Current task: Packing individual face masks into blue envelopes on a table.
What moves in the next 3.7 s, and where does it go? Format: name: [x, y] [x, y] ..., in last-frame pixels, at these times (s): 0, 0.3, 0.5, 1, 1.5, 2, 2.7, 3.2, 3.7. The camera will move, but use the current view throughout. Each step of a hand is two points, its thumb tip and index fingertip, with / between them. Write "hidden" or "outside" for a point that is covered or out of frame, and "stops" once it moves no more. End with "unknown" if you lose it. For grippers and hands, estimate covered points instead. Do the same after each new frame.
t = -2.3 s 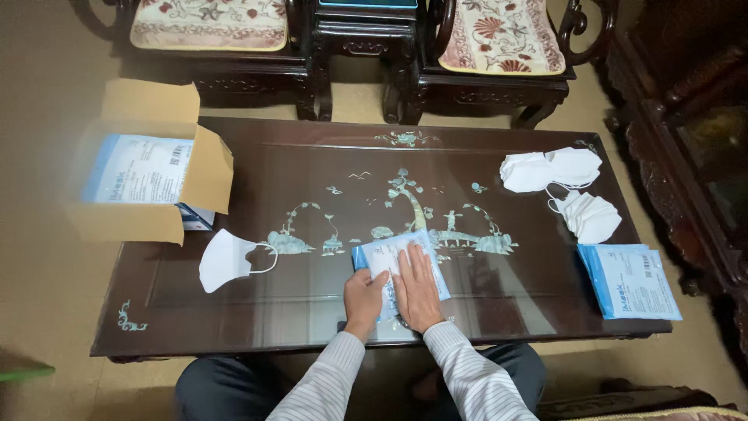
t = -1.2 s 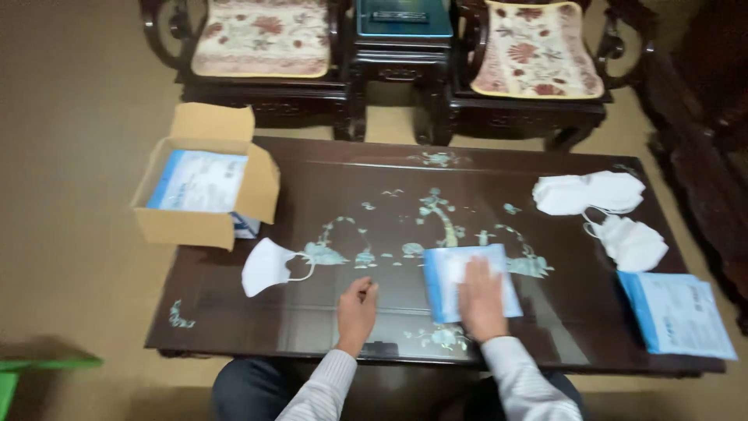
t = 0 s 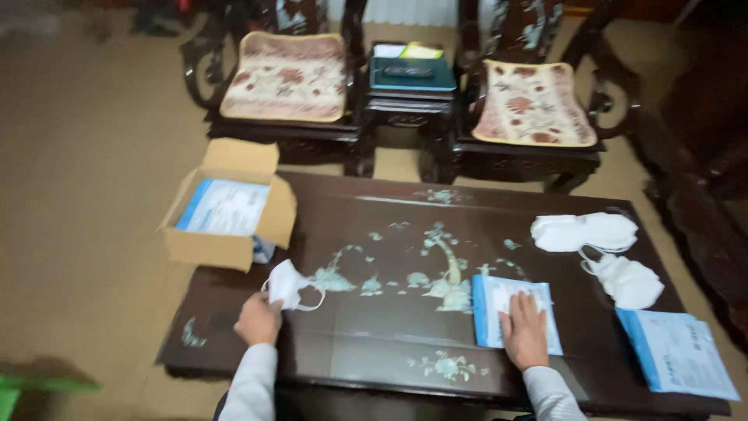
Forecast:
blue mask envelope: [515, 315] [513, 316] [512, 316] [514, 316] [514, 316] [514, 316] [516, 316] [473, 314] [429, 322]
white folded face mask: [286, 284] [288, 289] [303, 293] [403, 300] [401, 302] [399, 316] [401, 318] [425, 326] [406, 323]
left hand: [280, 303]/[270, 298] [281, 302]/[264, 295] [296, 297]/[292, 295] [403, 312]/[399, 313] [400, 320]/[399, 317] [386, 300]/[395, 303] [399, 310]/[399, 310] [427, 316]/[422, 319] [393, 305]/[397, 315]
right hand: [500, 316]/[512, 296] [499, 316]/[511, 297] [496, 317]/[517, 294] [409, 309]/[408, 313] [410, 319]/[408, 318] [412, 315]/[416, 312] [488, 316]/[496, 317] [467, 321]/[469, 319] [423, 315]/[432, 315]

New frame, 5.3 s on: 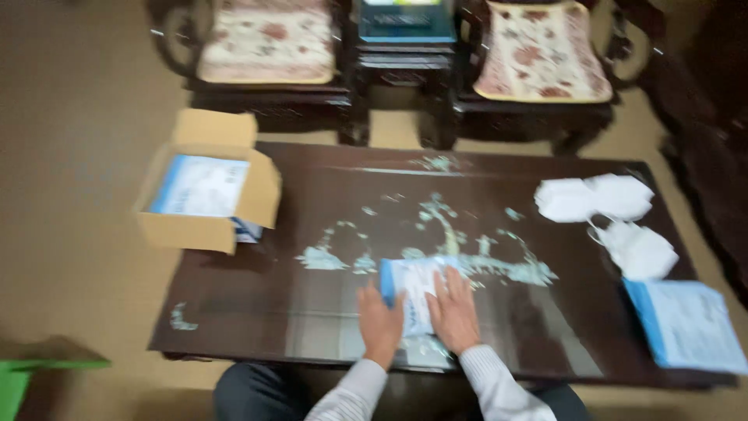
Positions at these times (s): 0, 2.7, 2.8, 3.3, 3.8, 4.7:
blue mask envelope: [423, 295] hidden hidden hidden [195, 185] [195, 185]
stack of white face masks: [639, 250] [602, 249] [593, 252] [584, 267] [407, 272] [267, 257]
left hand: [405, 293]/[384, 290] [350, 285]/[338, 267] [351, 282]/[340, 266] [353, 281]/[339, 265] [410, 279]/[402, 272] [263, 266]/[251, 262]
right hand: [426, 296]/[435, 273] [598, 261]/[605, 251] [587, 263]/[601, 256] [574, 273]/[592, 267] [413, 276]/[412, 270] [452, 302]/[473, 280]

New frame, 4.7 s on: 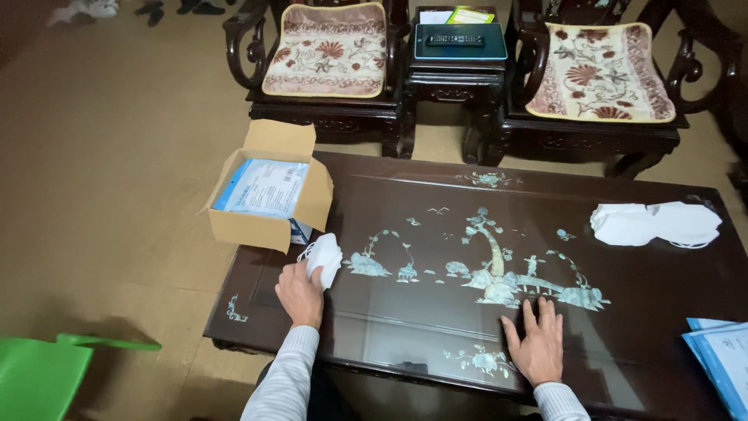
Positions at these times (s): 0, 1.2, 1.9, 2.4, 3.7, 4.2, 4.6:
blue mask envelope: [725, 365] [725, 365] [725, 365] [725, 365] [539, 311] [530, 309] [505, 310]
white folded face mask: hidden [448, 281] [453, 306] [434, 298] [443, 303] [449, 308] [462, 320]
left hand: [319, 268]/[307, 263] [443, 295]/[441, 296] [442, 305]/[444, 300] [434, 305]/[435, 293] [448, 295]/[441, 294] [451, 298]/[448, 296] [467, 316]/[459, 313]
right hand: [504, 322]/[527, 301] [453, 299]/[453, 303] [467, 299]/[463, 297] [521, 307]/[530, 296] [515, 306]/[519, 309] [494, 312]/[500, 312] [487, 319]/[488, 321]

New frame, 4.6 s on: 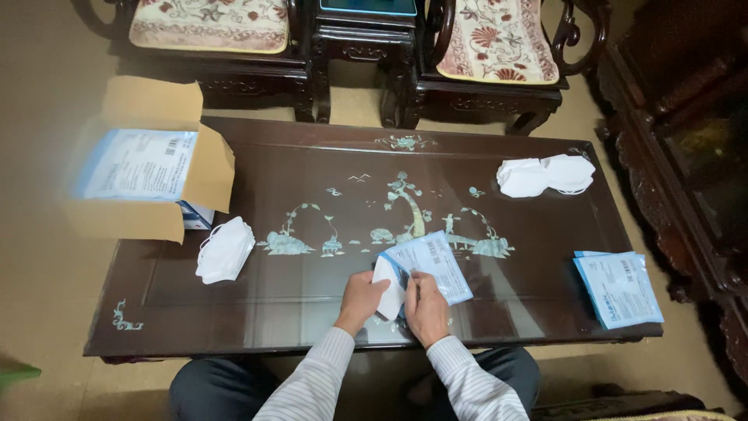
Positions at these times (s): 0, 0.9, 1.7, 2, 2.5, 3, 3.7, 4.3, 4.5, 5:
blue mask envelope: [428, 270] [401, 270] [398, 274] [403, 273] [478, 260] stops
white folded face mask: hidden hidden hidden hidden hidden hidden [366, 259] [369, 258] [368, 260] [366, 290]
left hand: [393, 282]/[385, 280] [396, 275]/[388, 273] [381, 277]/[372, 273] [350, 271]/[343, 263] [236, 256]/[225, 250] [230, 263]/[199, 252] [359, 264]/[358, 267] [363, 270]/[361, 271] [362, 272]/[361, 271] [357, 276]/[357, 269]
right hand: [412, 283]/[413, 284] [402, 276]/[410, 251] [390, 280]/[398, 255] [392, 278]/[406, 252] [465, 264]/[471, 246] [460, 268]/[469, 248] [370, 269]/[371, 277] [375, 271]/[373, 272] [374, 272]/[372, 272] [380, 277]/[378, 271]

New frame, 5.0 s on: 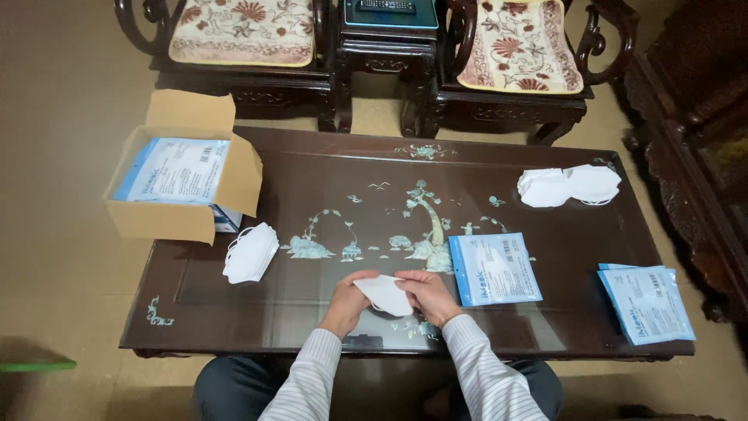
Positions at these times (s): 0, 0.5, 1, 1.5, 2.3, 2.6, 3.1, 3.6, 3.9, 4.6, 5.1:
blue mask envelope: [494, 269] [495, 268] [481, 267] [439, 270] [424, 273] [423, 274] [425, 275] [424, 274] [475, 266] [508, 264] [507, 265]
white folded face mask: [385, 294] [385, 281] [400, 286] [404, 289] hidden hidden hidden hidden hidden hidden hidden
left hand: [375, 279]/[375, 273] [384, 271]/[383, 272] [396, 276]/[395, 275] [403, 287]/[401, 287] [421, 273]/[413, 280] [417, 277]/[409, 283] [412, 278]/[405, 287] [402, 274]/[390, 274] [367, 280]/[362, 273] [282, 251]/[282, 252] [252, 264]/[230, 255]
right hand: [398, 281]/[396, 275] [463, 261]/[471, 251] [454, 279]/[456, 277] [422, 284]/[424, 286] [425, 280]/[430, 258] [422, 281]/[430, 258] [419, 283]/[426, 257] [415, 284]/[422, 260] [467, 270]/[474, 251] [493, 271]/[505, 252] [492, 270]/[503, 253]

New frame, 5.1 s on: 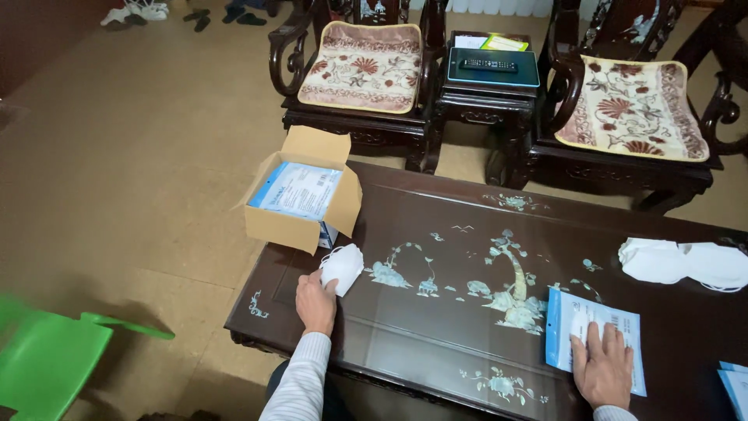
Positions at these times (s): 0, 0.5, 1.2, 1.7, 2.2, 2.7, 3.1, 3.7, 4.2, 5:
blue mask envelope: [595, 339] [594, 342] [595, 337] [595, 337] [595, 337] [596, 338] [515, 318] [496, 325] stops
white folded face mask: hidden [384, 277] [464, 302] [466, 331] [457, 317] [461, 320] [471, 332] hidden hidden hidden
left hand: [335, 282]/[319, 271] [368, 282]/[366, 279] [460, 312]/[457, 314] [458, 324]/[458, 319] [459, 307]/[453, 307] [461, 312]/[458, 309] [473, 325]/[469, 326] [475, 312]/[471, 317] [485, 325]/[477, 327] [477, 324]/[473, 332]
right hand: [576, 340]/[591, 325] [570, 335]/[592, 322] [470, 316]/[470, 319] [480, 318]/[475, 314] [519, 313]/[525, 308] [557, 332]/[565, 334] [499, 332]/[501, 331] [494, 328]/[504, 305] [491, 329]/[502, 304] [488, 331]/[495, 304]

